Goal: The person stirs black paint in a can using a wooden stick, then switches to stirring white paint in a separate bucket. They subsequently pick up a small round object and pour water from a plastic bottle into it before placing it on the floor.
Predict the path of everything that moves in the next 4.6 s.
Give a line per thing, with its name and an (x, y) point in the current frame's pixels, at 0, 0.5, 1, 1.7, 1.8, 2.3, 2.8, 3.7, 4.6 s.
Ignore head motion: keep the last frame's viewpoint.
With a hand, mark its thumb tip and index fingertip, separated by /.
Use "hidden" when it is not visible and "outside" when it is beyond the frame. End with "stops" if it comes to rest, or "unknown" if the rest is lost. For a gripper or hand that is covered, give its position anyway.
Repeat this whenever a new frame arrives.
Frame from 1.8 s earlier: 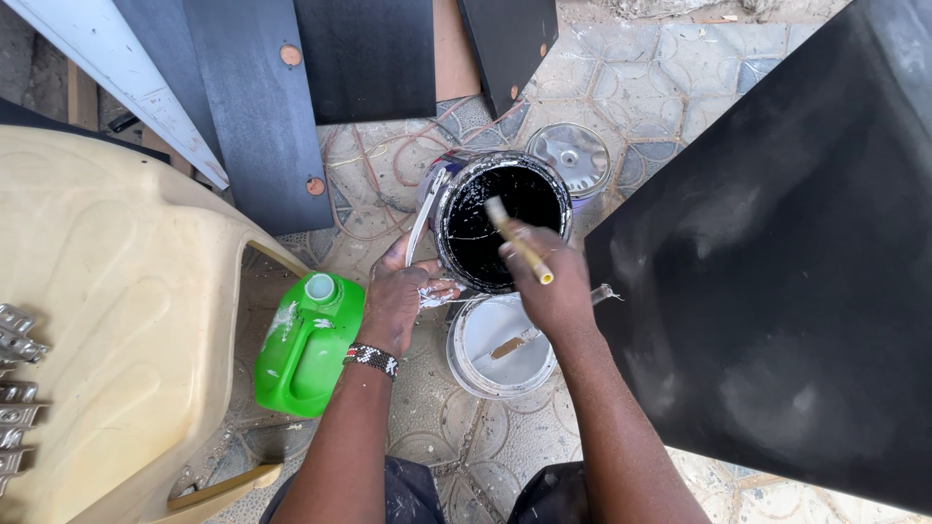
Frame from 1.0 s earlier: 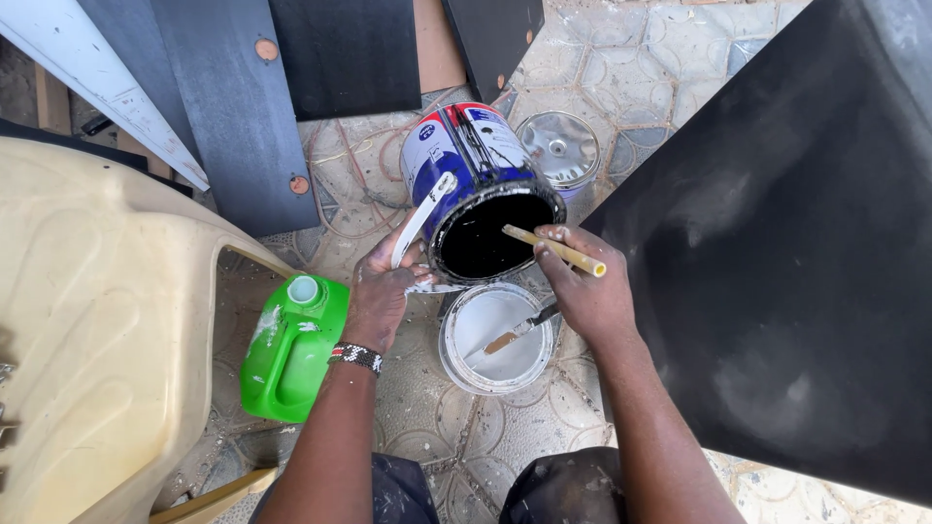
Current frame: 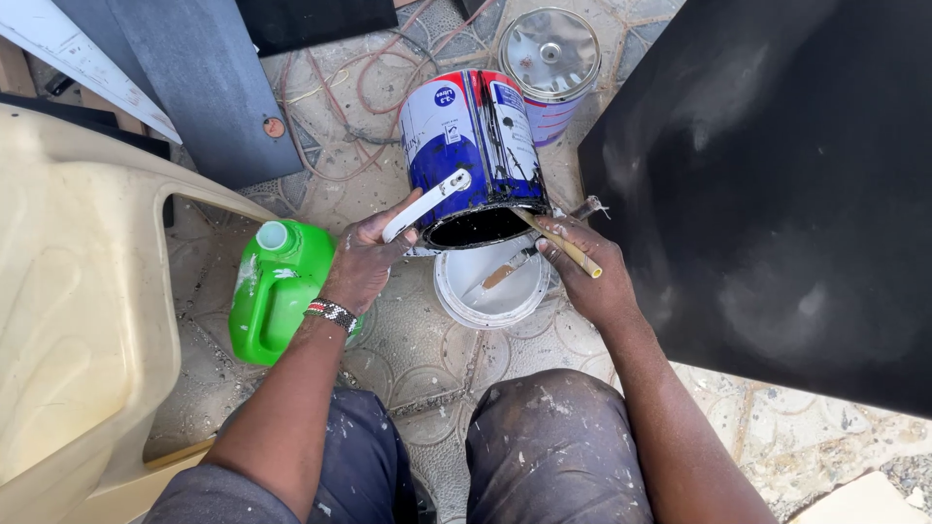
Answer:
blue, white and red can of black paint: (473, 160) (469, 152) (473, 143) (477, 135) (477, 135) (481, 135) (483, 136) (487, 138) (403, 161)
pale wooden stirring stick: (559, 242) (561, 248) (570, 248) (576, 253) (577, 253) (583, 257) (585, 262) (588, 265) (370, 140)
left hand: (419, 234)/(415, 197) (420, 235)/(415, 198) (421, 235)/(417, 196) (423, 235)/(421, 196) (423, 234)/(421, 195) (421, 236)/(419, 198) (421, 239)/(421, 201) (427, 240)/(427, 203) (379, 212)/(364, 201)
right hand: (540, 240)/(536, 220) (537, 243)/(534, 221) (542, 241)/(542, 218) (544, 246)/(546, 220) (547, 246)/(547, 221) (548, 247)/(551, 223) (552, 248)/(555, 226) (550, 247)/(557, 226) (540, 197)/(562, 166)

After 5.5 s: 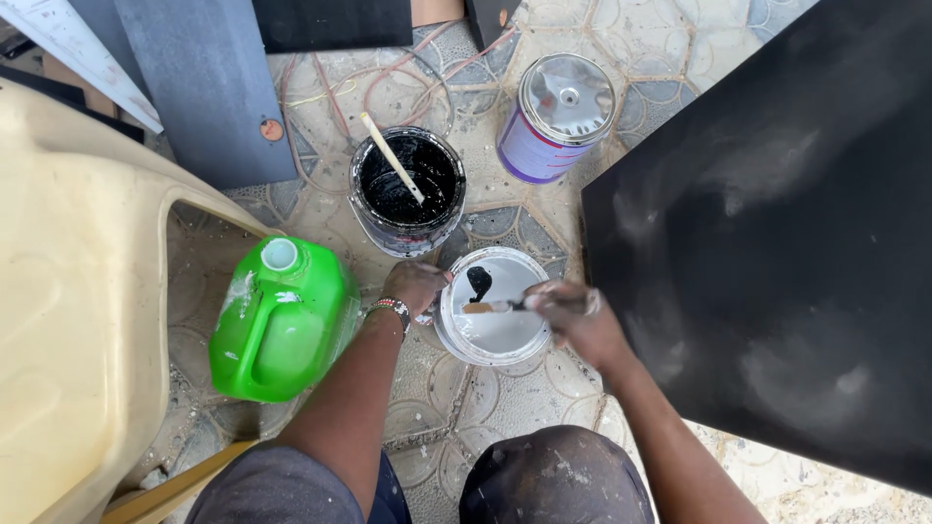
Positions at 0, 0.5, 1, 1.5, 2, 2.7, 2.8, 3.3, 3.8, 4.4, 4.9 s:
flat paint-coated stirring blade with dark handle: (517, 306) (514, 330) (513, 301) (510, 341) (533, 317) (503, 327) (510, 294) (496, 305) (500, 330) (496, 321) (516, 331)
left hand: (437, 284)/(448, 279) (456, 276)/(443, 293) (451, 279)/(439, 296) (449, 275)/(438, 295) (450, 281)/(434, 303) (450, 282)/(432, 301) (453, 280)/(430, 305) (456, 283)/(436, 308) (449, 285)/(430, 302) (463, 282)/(439, 315) (457, 298)/(433, 323)
right hand: (534, 302)/(530, 295) (508, 327)/(508, 331) (496, 308)/(499, 294) (499, 339)/(501, 340) (521, 322)/(530, 320) (493, 330)/(504, 341) (501, 298)/(505, 298) (482, 310)/(479, 296) (486, 337)/(497, 319) (478, 329)/(474, 324) (500, 331)/(508, 327)

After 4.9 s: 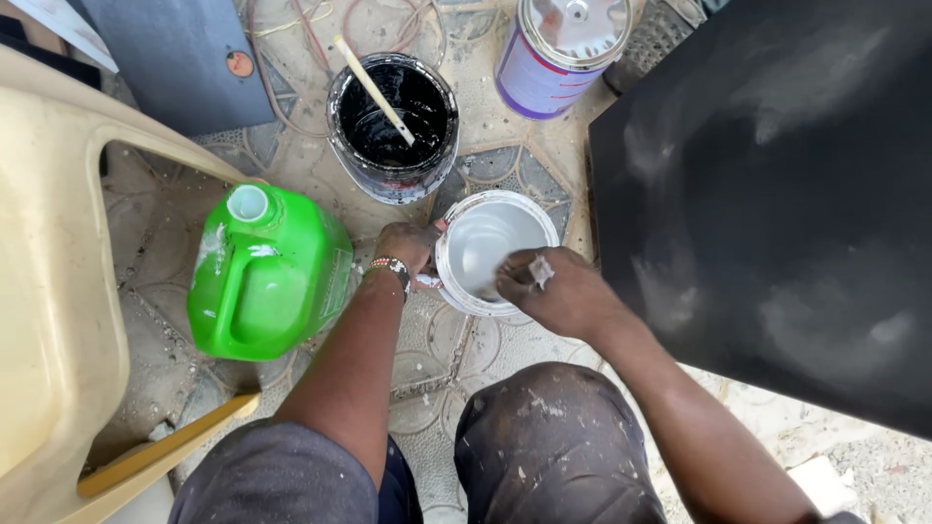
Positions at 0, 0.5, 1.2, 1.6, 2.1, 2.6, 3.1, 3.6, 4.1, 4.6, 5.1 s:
open purple can of white paint: (497, 253) (495, 250) (499, 252) (506, 262) (504, 261) (563, 395) outside hidden hidden hidden outside
flat paint-coated stirring blade with dark handle: (515, 275) (570, 267) (515, 251) (554, 261) (538, 249) (633, 458) hidden hidden hidden hidden hidden
left hand: (453, 242)/(431, 270) (446, 230)/(448, 246) (440, 230)/(429, 245) (443, 245)/(431, 239) (462, 306)/(460, 289) (496, 472)/(481, 376) outside unknown
right hand: (498, 276)/(506, 271) (570, 269)/(568, 261) (500, 256)/(501, 247) (538, 270)/(549, 265) (532, 261)/(531, 245) (610, 451)/(590, 431) unknown

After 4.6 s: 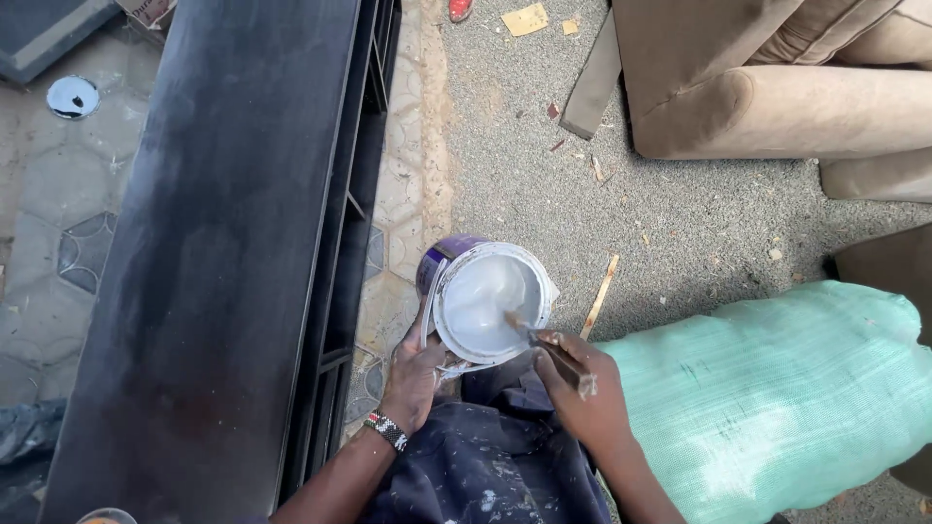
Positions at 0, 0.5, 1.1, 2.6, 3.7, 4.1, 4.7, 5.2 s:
open purple can of white paint: (485, 298) (493, 119) outside outside outside outside outside outside
flat paint-coated stirring blade with dark handle: (540, 345) (552, 110) outside outside outside outside outside outside
left hand: (452, 347)/(428, 298) (471, 149)/(444, 126) outside outside outside outside outside outside
right hand: (536, 354)/(527, 345) (550, 114)/(543, 112) outside outside outside outside outside outside

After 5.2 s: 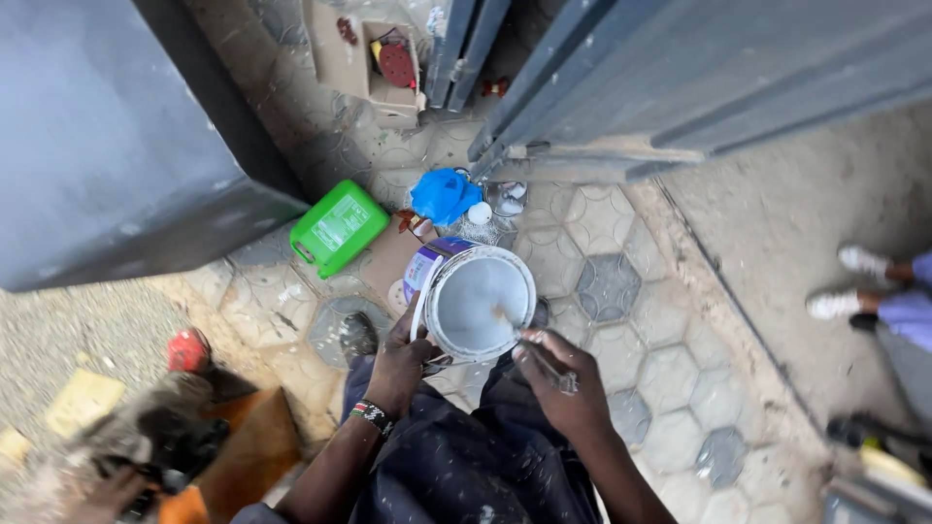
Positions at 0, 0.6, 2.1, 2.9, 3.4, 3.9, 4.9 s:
open purple can of white paint: (473, 300) (489, 266) (481, 250) (483, 252) (485, 254) (486, 256) (479, 251)
flat paint-coated stirring blade with dark handle: (529, 344) (531, 294) (506, 255) (505, 251) (499, 256) (497, 259) (542, 275)
left hand: (439, 347)/(423, 286) (475, 299)/(460, 272) (466, 275)/(470, 275) (477, 290)/(469, 277) (480, 297)/(469, 282) (482, 298)/(467, 282) (463, 279)/(471, 280)
right hand: (519, 354)/(518, 339) (534, 300)/(537, 305) (543, 270)/(522, 255) (514, 266)/(509, 250) (509, 272)/(505, 259) (506, 273)/(504, 260) (580, 291)/(559, 274)

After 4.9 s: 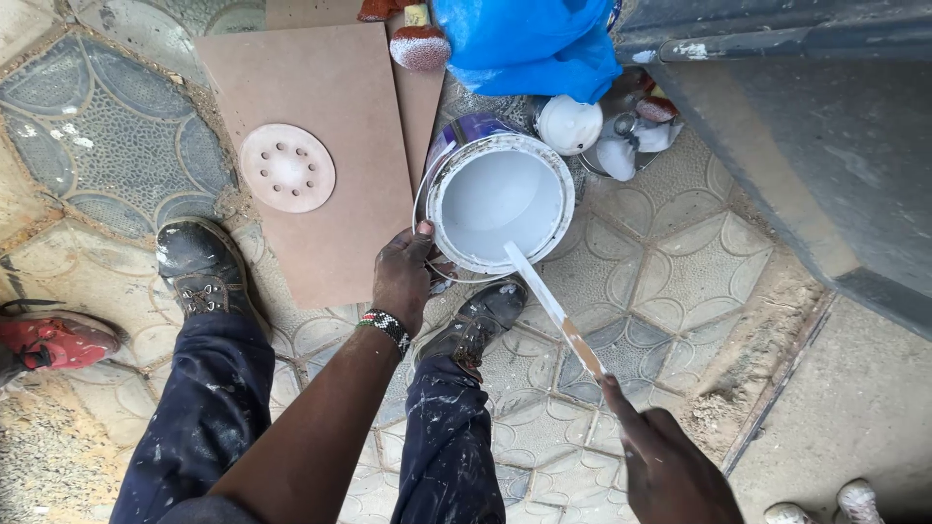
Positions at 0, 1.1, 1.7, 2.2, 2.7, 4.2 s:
flat paint-coated stirring blade with dark handle: (578, 344) (618, 345) (568, 287) (629, 352) (571, 293) (551, 253)
right hand: (626, 446)/(612, 378) (675, 432)/(667, 381) (610, 335)/(600, 322) (690, 422)/(676, 396) (612, 355)/(608, 322) (606, 335)/(592, 292)

